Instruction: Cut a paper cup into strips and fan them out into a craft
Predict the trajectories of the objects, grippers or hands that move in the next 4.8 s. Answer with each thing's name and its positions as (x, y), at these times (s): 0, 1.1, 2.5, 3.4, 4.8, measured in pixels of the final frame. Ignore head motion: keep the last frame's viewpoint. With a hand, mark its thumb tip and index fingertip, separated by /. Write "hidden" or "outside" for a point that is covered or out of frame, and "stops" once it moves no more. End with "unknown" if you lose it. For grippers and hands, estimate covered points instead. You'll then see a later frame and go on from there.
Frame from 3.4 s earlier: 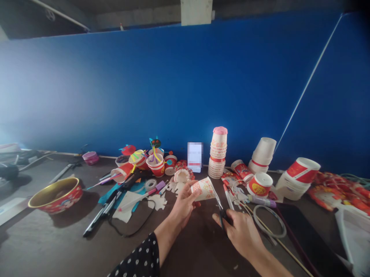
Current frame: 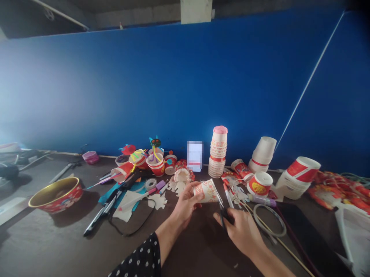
white paper cup with red print: (205, 192) (206, 192) (203, 189) (204, 193) (192, 185)
black-handled scissors: (223, 209) (223, 209) (229, 206) (234, 204) (226, 201)
left hand: (204, 193)/(200, 185) (205, 195)/(201, 185) (198, 187)/(199, 182) (197, 186)/(202, 186) (184, 182)/(190, 180)
right hand: (217, 213)/(227, 227) (216, 213)/(227, 226) (222, 206)/(229, 219) (225, 204)/(226, 206) (234, 212)/(231, 204)

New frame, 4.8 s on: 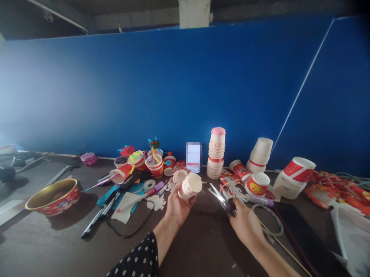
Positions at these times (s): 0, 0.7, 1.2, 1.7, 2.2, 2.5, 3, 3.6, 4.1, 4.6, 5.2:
white paper cup with red print: (190, 186) (198, 193) (211, 199) (207, 198) (204, 194) (197, 190) (191, 185) (198, 190) stops
black-handled scissors: (224, 202) (230, 200) (233, 204) (231, 206) (229, 208) (220, 210) (209, 221) (210, 219) stops
left hand: (183, 183)/(188, 181) (193, 186)/(192, 184) (208, 200)/(205, 189) (204, 193)/(206, 189) (198, 189)/(200, 183) (193, 183)/(194, 179) (186, 178)/(184, 172) (193, 184)/(192, 177) (196, 186)/(195, 180) stops
right hand: (233, 213)/(230, 205) (222, 205)/(226, 205) (217, 208)/(225, 209) (215, 211)/(222, 210) (214, 212)/(219, 212) (210, 218)/(214, 223) (205, 234)/(224, 239) (204, 231)/(219, 239) (204, 227)/(218, 236) stops

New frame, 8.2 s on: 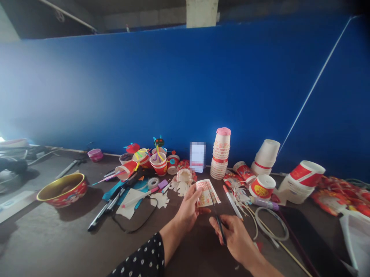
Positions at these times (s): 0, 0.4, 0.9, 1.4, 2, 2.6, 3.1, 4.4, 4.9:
black-handled scissors: (216, 212) (214, 217) (212, 220) (213, 220) (213, 218) stops
left hand: (202, 188)/(204, 184) (198, 184)/(200, 182) (197, 183)/(197, 179) (200, 185)/(198, 178) (200, 185)/(197, 178) (201, 185)/(196, 176) (201, 185)/(196, 177) (204, 188)/(199, 179) (204, 189)/(200, 180)
right hand: (209, 219)/(218, 235) (207, 225)/(220, 239) (205, 229)/(221, 239) (206, 228)/(220, 239) (206, 226)/(222, 239) (206, 225)/(218, 240) stops

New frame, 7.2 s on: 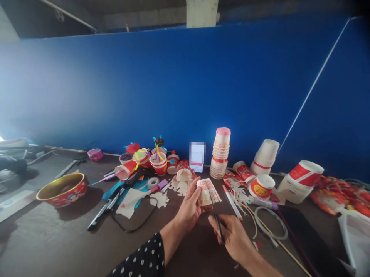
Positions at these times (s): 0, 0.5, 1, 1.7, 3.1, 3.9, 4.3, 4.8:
white paper cup with red print: (208, 192) (207, 191) (202, 187) (204, 189) (204, 189) (208, 192) stops
right hand: (209, 217)/(216, 235) (208, 219)/(218, 236) (204, 227)/(217, 240) (206, 222)/(217, 238) stops

